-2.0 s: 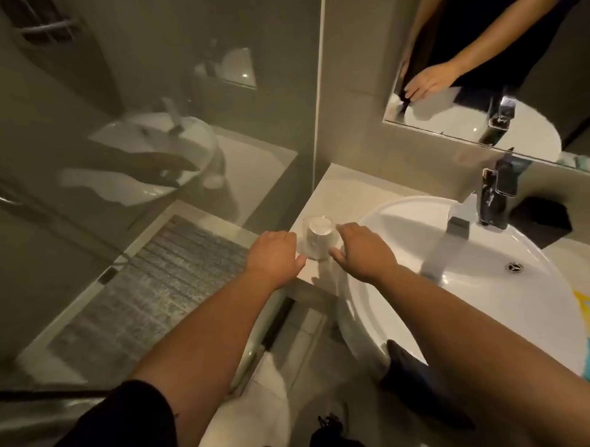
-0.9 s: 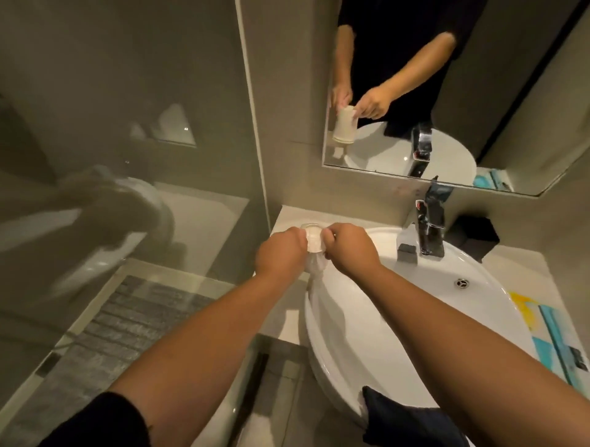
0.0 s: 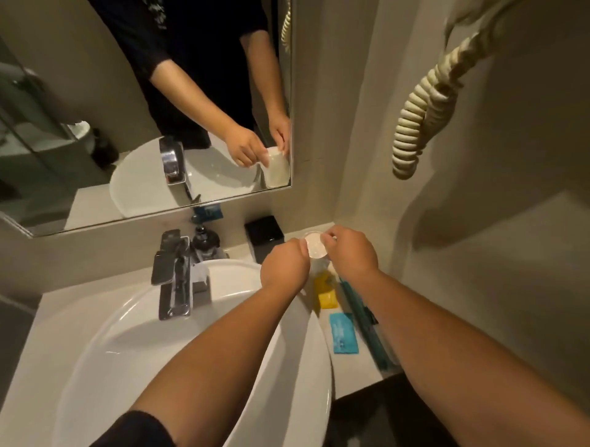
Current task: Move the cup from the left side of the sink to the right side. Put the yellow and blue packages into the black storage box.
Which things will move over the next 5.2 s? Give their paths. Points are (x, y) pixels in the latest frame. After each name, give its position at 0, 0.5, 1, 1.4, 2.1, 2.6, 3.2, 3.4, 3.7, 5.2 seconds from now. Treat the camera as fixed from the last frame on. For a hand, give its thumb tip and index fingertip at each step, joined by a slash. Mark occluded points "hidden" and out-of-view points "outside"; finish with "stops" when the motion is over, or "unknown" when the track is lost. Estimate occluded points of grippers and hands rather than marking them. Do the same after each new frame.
white cup in plastic wrap: (316, 251) (311, 229) stops
small yellow packet: (324, 289) (324, 289) (324, 289) (332, 293) (316, 275) (283, 246) hidden hidden hidden (257, 231)
small blue packet: (344, 333) (344, 333) (344, 333) (342, 327) (329, 279) (288, 266) (260, 227) (261, 230) (262, 238) (255, 241)
left hand: (299, 240)/(300, 254) (299, 222)/(302, 236) (303, 233)/(298, 238) (330, 291)/(323, 275) (313, 262)/(319, 271) (274, 248)/(278, 253) (247, 210)/(249, 214) (248, 215)/(249, 219) (250, 225)/(250, 227) (263, 276)/(247, 255)
right hand: (327, 234)/(326, 242) (322, 217)/(321, 225) (323, 215)/(330, 212) (335, 332)/(350, 332) (336, 277)/(333, 277) (291, 250)/(287, 242) (263, 210)/(262, 212) (264, 212)/(265, 215) (268, 225)/(270, 228) (354, 313)/(357, 299)

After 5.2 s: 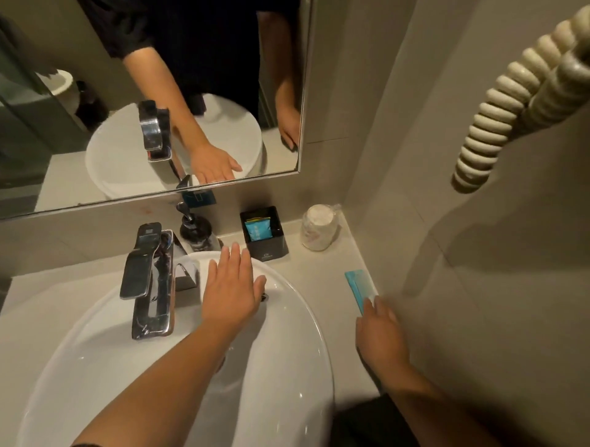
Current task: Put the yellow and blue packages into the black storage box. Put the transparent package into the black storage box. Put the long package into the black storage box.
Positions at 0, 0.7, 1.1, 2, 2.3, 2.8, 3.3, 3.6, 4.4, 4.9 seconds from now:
transparent package with black label: (371, 293) (367, 318) (282, 218) (260, 199) (254, 212) (255, 217) (255, 217) (255, 217) hidden hidden
long teal package: (358, 293) (358, 293) (358, 293) (358, 293) (358, 293) (358, 293) (364, 341) (341, 275) (259, 207) (258, 207)
left hand: (261, 274)/(244, 248) (259, 274)/(244, 249) (262, 216)/(261, 207) (248, 207)/(253, 211) (243, 218)/(248, 221) (255, 267)/(245, 250) (257, 271)/(244, 250) (248, 268)/(244, 250) (246, 210)/(251, 213) (248, 209)/(251, 212)
right hand: (360, 318)/(364, 301) (366, 313)/(374, 320) (289, 207)/(299, 219) (258, 208)/(264, 216) (259, 217)/(263, 223) (350, 277)/(345, 286) (361, 329)/(368, 323) (338, 263)/(351, 279) (260, 214)/(264, 221) (259, 213)/(262, 222)

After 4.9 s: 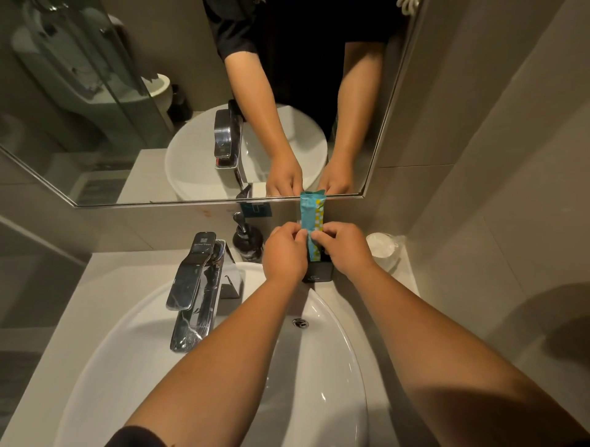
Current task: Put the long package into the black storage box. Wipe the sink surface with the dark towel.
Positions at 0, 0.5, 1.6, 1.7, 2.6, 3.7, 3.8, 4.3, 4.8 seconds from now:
dark navy towel: hidden hidden outside outside outside (112, 269) (114, 268) (54, 420) outside
left hand: (301, 228)/(304, 231) (301, 282)/(296, 259) outside outside outside (100, 278)/(117, 255) (106, 280)/(124, 258) outside/(70, 398) outside
right hand: (313, 233)/(314, 243) (326, 274)/(329, 259) outside outside outside (149, 329)/(181, 298) (149, 329)/(181, 296) (148, 336)/(176, 297) (157, 336)/(172, 292)

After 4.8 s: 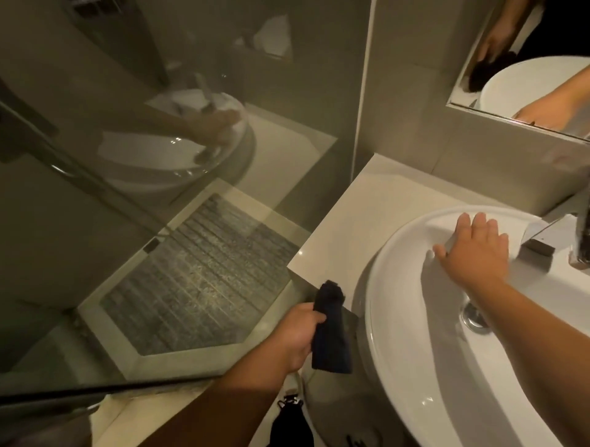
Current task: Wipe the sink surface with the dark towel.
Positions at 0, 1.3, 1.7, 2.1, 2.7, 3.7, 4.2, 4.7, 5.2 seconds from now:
dark navy towel: (330, 329) (365, 235) (331, 302) (359, 339) (443, 390) outside outside outside outside
left hand: (324, 318)/(334, 310) (363, 250)/(380, 239) (330, 320)/(345, 304) (343, 336)/(368, 320) (399, 350)/(417, 300) outside (438, 434)/(446, 435) (435, 395)/(434, 370) outside/(446, 445)
right hand: (438, 245)/(468, 217) (444, 259)/(464, 221) (443, 260)/(467, 225) (410, 325)/(381, 361) (492, 408)/(480, 398) outside outside outside/(523, 428) outside

